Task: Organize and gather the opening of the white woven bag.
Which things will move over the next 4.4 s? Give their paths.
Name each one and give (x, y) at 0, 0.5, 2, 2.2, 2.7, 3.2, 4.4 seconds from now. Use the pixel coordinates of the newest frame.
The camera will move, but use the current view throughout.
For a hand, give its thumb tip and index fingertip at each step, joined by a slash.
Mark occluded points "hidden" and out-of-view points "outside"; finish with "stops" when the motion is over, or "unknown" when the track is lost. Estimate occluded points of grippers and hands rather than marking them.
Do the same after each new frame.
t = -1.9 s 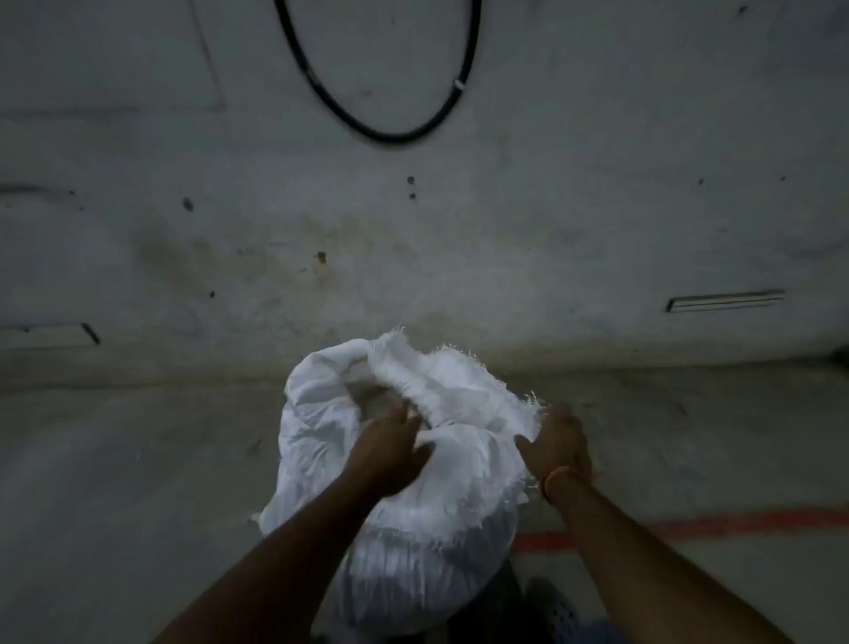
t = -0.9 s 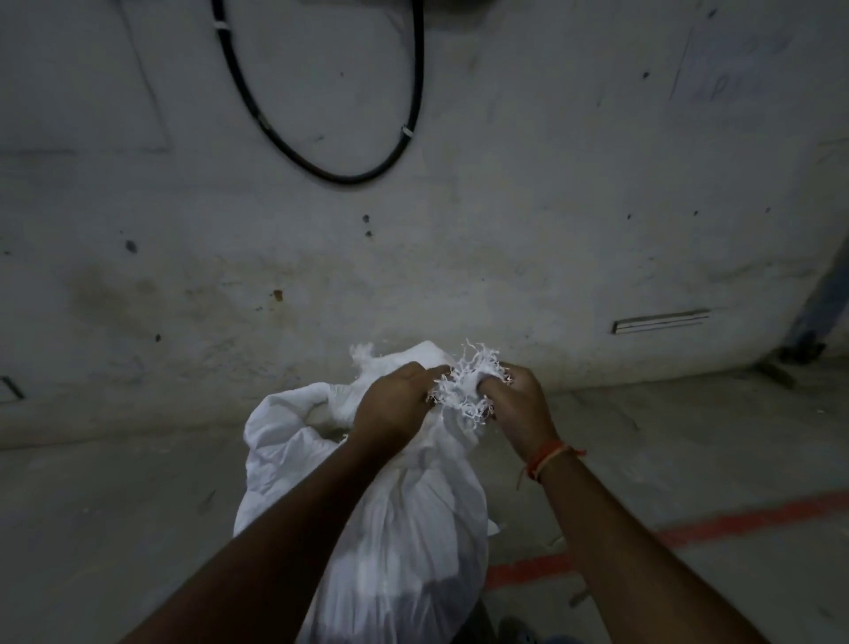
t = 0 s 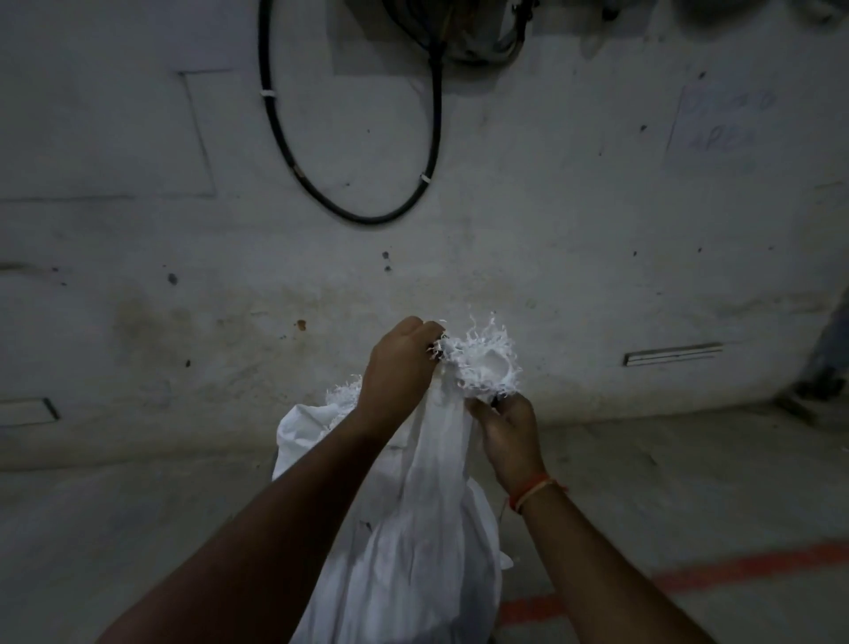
white woven bag: (405, 518) (406, 518) (398, 509) (394, 512) stops
left hand: (433, 350)/(441, 339) (457, 366)/(455, 351) (415, 365)/(420, 371) (427, 371)/(425, 361) (394, 430)/(391, 404) (393, 383)/(386, 384) (412, 451)/(399, 405)
right hand: (470, 399)/(468, 385) (494, 370)/(472, 369) (414, 397)/(432, 372) (435, 395)/(427, 383) (465, 401)/(456, 400) (405, 392)/(407, 372) (437, 404)/(438, 389)

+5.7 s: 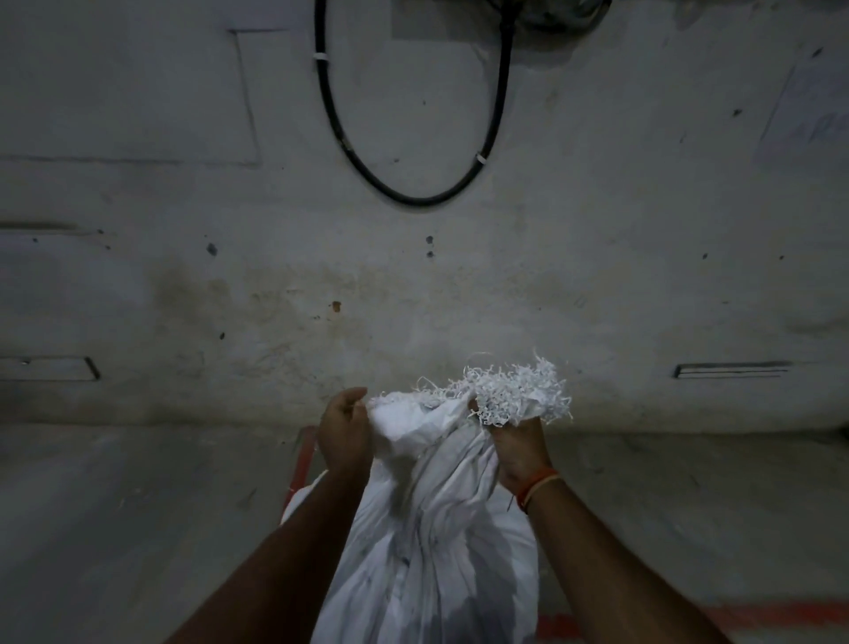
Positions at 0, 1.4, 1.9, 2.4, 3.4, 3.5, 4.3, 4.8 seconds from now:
white woven bag: (427, 531) (419, 509) (414, 508) (409, 505) (386, 475) (384, 473) (389, 465) (406, 476)
left hand: (360, 408)/(366, 392) (351, 390)/(347, 384) unknown
right hand: (472, 402)/(477, 386) (486, 424)/(494, 401) (483, 434)/(487, 417) (473, 433)/(471, 423) (429, 406)/(428, 383) (422, 397)/(425, 371) (408, 376)/(412, 356) (411, 381)/(404, 368)

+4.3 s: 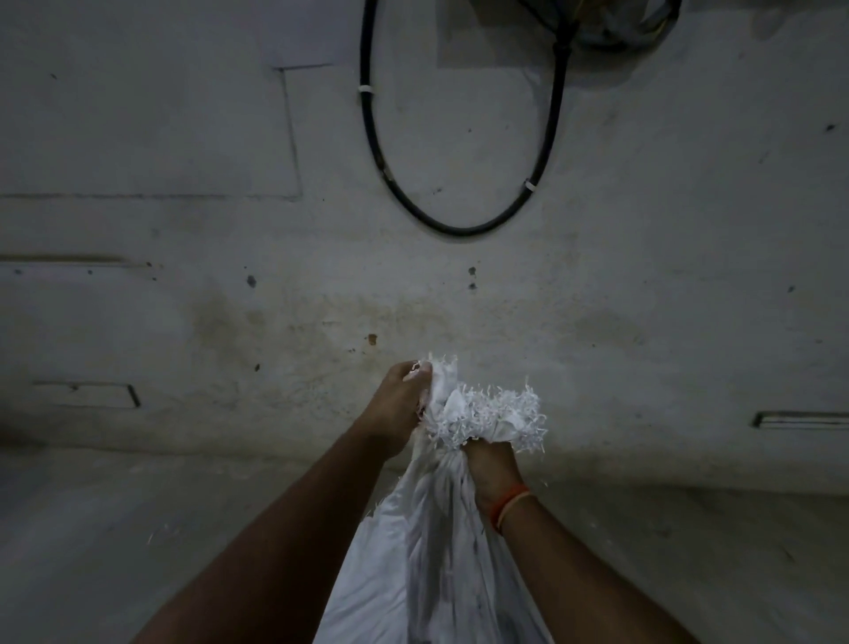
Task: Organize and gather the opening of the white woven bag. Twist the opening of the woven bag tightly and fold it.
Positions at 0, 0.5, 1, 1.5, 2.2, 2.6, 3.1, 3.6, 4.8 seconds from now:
white woven bag: (435, 544) (456, 563) (463, 560) (457, 561) (470, 576) (459, 568) (458, 591) (455, 595) (456, 602)
left hand: (430, 367)/(437, 376) (485, 542)/(455, 505) (496, 509)/(492, 456) (464, 484)/(468, 458) (495, 472)/(485, 445) (504, 583)/(456, 497) unknown
right hand: (457, 434)/(461, 408) (460, 441)/(452, 424) (470, 447)/(457, 442) (486, 506)/(495, 477) (471, 511)/(469, 488) (461, 501)/(455, 504) (465, 553)/(465, 519) (436, 618)/(461, 530) (440, 553)/(445, 545)

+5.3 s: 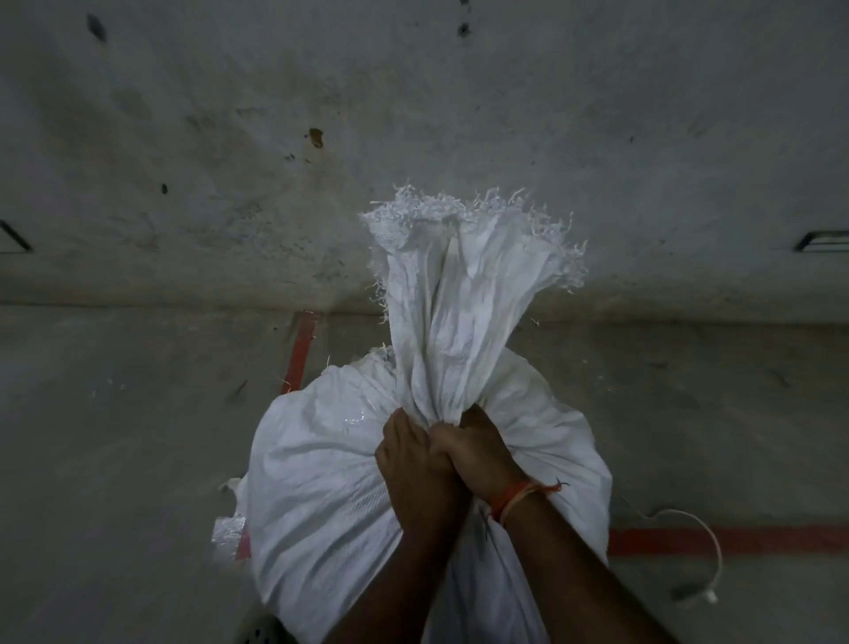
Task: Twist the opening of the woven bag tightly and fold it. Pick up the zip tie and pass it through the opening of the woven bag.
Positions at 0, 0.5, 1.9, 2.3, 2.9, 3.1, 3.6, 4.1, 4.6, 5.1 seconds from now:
white woven bag: (431, 465) (427, 470) (423, 464) (417, 466) (419, 465) (420, 472) (424, 510) (363, 458) stops
left hand: (458, 454)/(413, 422) (435, 415)/(402, 408) (448, 398)/(400, 411) (434, 397)/(415, 422) (447, 405)/(396, 414) (450, 403)/(412, 421) (479, 427)/(383, 382) (659, 473)/(640, 417) (761, 568)/(749, 528) (681, 596)/(689, 563)
right hand: (430, 429)/(431, 424) (415, 436)/(437, 381) (455, 460)/(449, 393) (448, 468)/(437, 403) (451, 468)/(443, 402) (452, 470)/(451, 400) (474, 472)/(484, 403) (715, 496)/(735, 421) (804, 594)/(815, 546) (717, 624)/(723, 589)

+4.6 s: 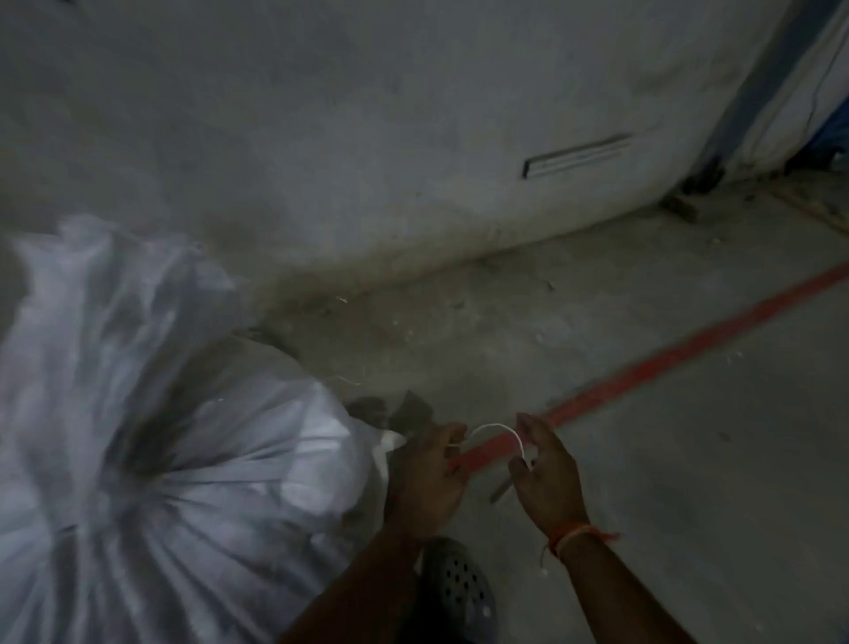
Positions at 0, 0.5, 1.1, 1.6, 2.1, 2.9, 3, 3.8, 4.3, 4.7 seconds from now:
white woven bag: (153, 485) (153, 485) (153, 485) (153, 485) (153, 485) (153, 485) (153, 485) (162, 529) (192, 498) (160, 506)
white zip tie: (508, 429) (508, 429) (518, 411) (418, 347) (251, 317) (233, 329) (233, 325) (256, 322) (292, 322) (308, 335)
left hand: (479, 461)/(472, 431) (481, 501)/(485, 470) (484, 490)/(482, 485) (434, 442)/(446, 446) (226, 481)/(250, 480) (178, 510)/(202, 501) (184, 506)/(209, 493) (190, 417)/(3, 392) (99, 399)/(77, 410) (33, 380)/(22, 394)
right hand: (517, 466)/(521, 422) (512, 510)/(516, 478) (496, 503)/(502, 484) (418, 509)/(403, 483) (266, 456)/(248, 474) (206, 436)/(194, 460) (207, 433)/(196, 458) (216, 416)/(211, 437) (264, 407)/(245, 437) (273, 407)/(253, 438)

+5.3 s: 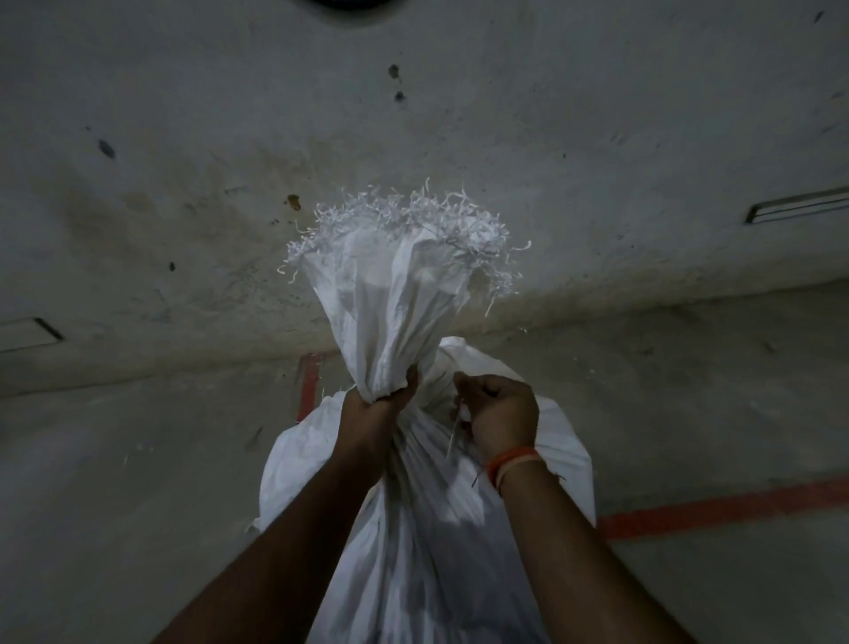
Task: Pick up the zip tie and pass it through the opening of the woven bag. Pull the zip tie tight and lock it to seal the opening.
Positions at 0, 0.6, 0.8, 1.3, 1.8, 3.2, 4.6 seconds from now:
white zip tie: (454, 414) (443, 439) (445, 443) (443, 444) (440, 453) (429, 459) (430, 457)
left hand: (422, 372)/(394, 347) (425, 365)/(399, 348) (422, 369)/(400, 342) (398, 429)/(368, 417) (382, 494)/(389, 496) (407, 449)/(424, 454) (400, 449)/(407, 442)
right hand: (455, 374)/(453, 397) (426, 401)/(432, 430) (425, 408)/(428, 431) (431, 416)/(431, 432) (436, 474)/(444, 434) (453, 472)/(430, 438) (450, 473)/(412, 456)

